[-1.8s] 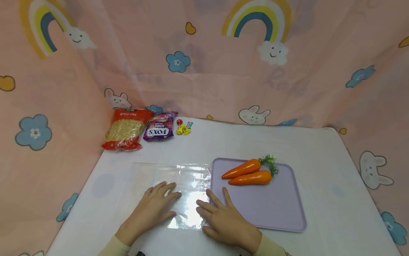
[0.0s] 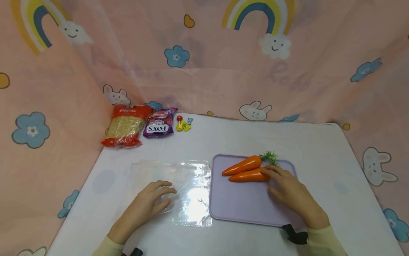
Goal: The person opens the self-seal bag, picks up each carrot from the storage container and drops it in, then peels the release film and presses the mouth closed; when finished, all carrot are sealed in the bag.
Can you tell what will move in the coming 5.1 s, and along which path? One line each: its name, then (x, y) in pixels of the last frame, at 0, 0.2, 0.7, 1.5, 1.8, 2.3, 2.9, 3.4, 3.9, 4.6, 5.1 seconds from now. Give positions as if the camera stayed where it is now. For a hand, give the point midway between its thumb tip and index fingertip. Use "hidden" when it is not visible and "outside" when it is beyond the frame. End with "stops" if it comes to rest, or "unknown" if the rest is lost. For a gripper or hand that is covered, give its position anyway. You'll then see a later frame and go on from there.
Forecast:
orange toy carrot: (252, 176) (251, 176) (251, 180) (249, 177) (248, 175) (246, 175) (218, 188) (192, 196) (187, 203) (183, 206) (175, 204)
right hand: (266, 180) (266, 180) (264, 181) (266, 181) (266, 181) (264, 180) (227, 189) (203, 196) (210, 194) (213, 198) (204, 199)

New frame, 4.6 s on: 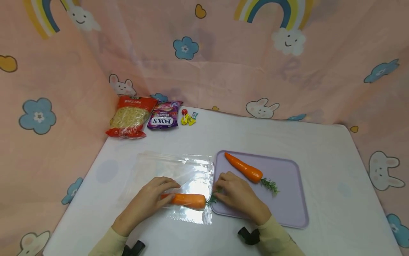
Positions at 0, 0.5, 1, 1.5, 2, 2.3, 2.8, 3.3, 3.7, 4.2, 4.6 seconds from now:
orange toy carrot: (187, 201) (179, 197) (169, 195) (167, 194) (160, 193) stops
orange toy carrot: (245, 169) (245, 169) (245, 169) (245, 169) (245, 169) (245, 169) (245, 169) (243, 168) (246, 168) (213, 180) (189, 176)
left hand: (177, 193) (179, 191) (177, 188) (177, 185) (176, 186) (177, 185) (176, 182) (175, 181) (177, 184) (179, 187) (180, 190)
right hand: (216, 194) (207, 195) (200, 195) (200, 195) (192, 198) (190, 199) (212, 187) (254, 179) (259, 178) (229, 186) (209, 178)

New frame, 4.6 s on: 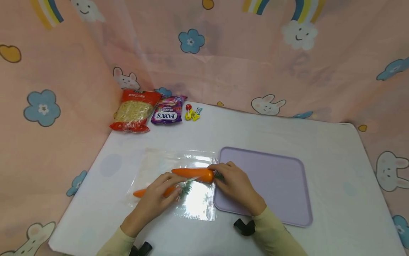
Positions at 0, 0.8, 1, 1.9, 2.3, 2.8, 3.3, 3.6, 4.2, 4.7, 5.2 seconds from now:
orange toy carrot: (163, 192) (163, 192) (163, 192) (163, 192) (163, 192) (204, 178) (219, 181) (220, 174) (227, 179) (220, 191) (209, 194)
orange toy carrot: (195, 174) (181, 170) (170, 167) (169, 170) (169, 170) (179, 170) (195, 178) (194, 172) (201, 179) (196, 192) (196, 194)
clear self-seal plastic bag: (171, 183) (170, 183) (169, 182) (171, 181) (174, 181) (191, 171) (204, 172) (206, 170) (211, 172) (205, 180) (198, 184)
left hand: (184, 186) (186, 187) (186, 188) (190, 167) (193, 171) (183, 155) (190, 161) (178, 155) (176, 154) (180, 148) (192, 148)
right hand: (213, 175) (216, 175) (207, 176) (234, 186) (239, 195) (224, 184) (233, 162) (242, 160) (254, 155) (238, 160) (230, 154)

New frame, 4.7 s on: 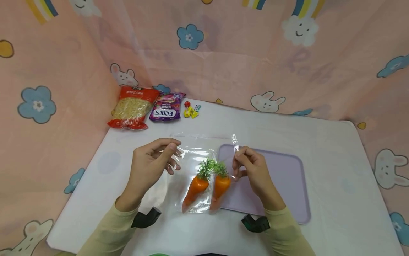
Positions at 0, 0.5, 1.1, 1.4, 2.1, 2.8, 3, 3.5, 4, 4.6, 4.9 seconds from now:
orange toy carrot: (220, 190) (207, 193) stops
orange toy carrot: (196, 191) (196, 193) (194, 190) (193, 188) (196, 187) (194, 184) (194, 184) (195, 184) (193, 184) (188, 187) (188, 186)
clear self-seal plastic bag: (204, 178) (197, 182) stops
left hand: (179, 146) (191, 146) (197, 151) (198, 154) (203, 158) (203, 156) (203, 155) (202, 157) (204, 157) (201, 155) (199, 155)
right hand: (237, 158) (229, 152) (196, 148) (198, 150) (209, 151) (206, 153) (206, 151) (207, 150) (213, 149) (220, 145) (219, 145)

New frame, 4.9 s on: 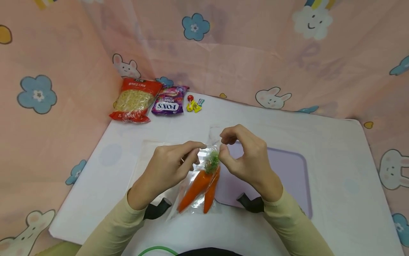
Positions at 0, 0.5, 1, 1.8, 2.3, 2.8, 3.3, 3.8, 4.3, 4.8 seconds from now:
orange toy carrot: (211, 191) (212, 190) (214, 189) (214, 189) (204, 189) (205, 189) (206, 189) (207, 187) (211, 184) (224, 176)
orange toy carrot: (196, 188) (197, 187) (197, 186) (196, 187) (188, 189) (189, 190) (190, 188) (188, 184) (189, 180) (195, 174)
thin clear release film strip: hidden (217, 144) (247, 141) (320, 152) (299, 170) (295, 170) (297, 172) (297, 172) (297, 172) hidden
left hand: (203, 151) (204, 150) (195, 150) (190, 148) (185, 149) (187, 150) (187, 152) (178, 150) (168, 145) (157, 160)
right hand: (225, 142) (222, 143) (268, 137) (348, 153) (328, 170) (293, 195) (243, 170) (221, 144) (231, 147) (250, 161)

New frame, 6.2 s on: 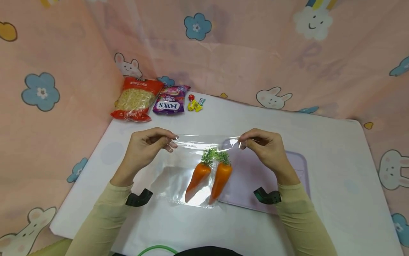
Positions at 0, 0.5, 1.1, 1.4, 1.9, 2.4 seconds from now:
left hand: (172, 139) (173, 139) (176, 141) (176, 140) (189, 153) (183, 157)
right hand: (244, 142) (244, 141) (242, 143) (244, 141) (223, 152) (219, 163)

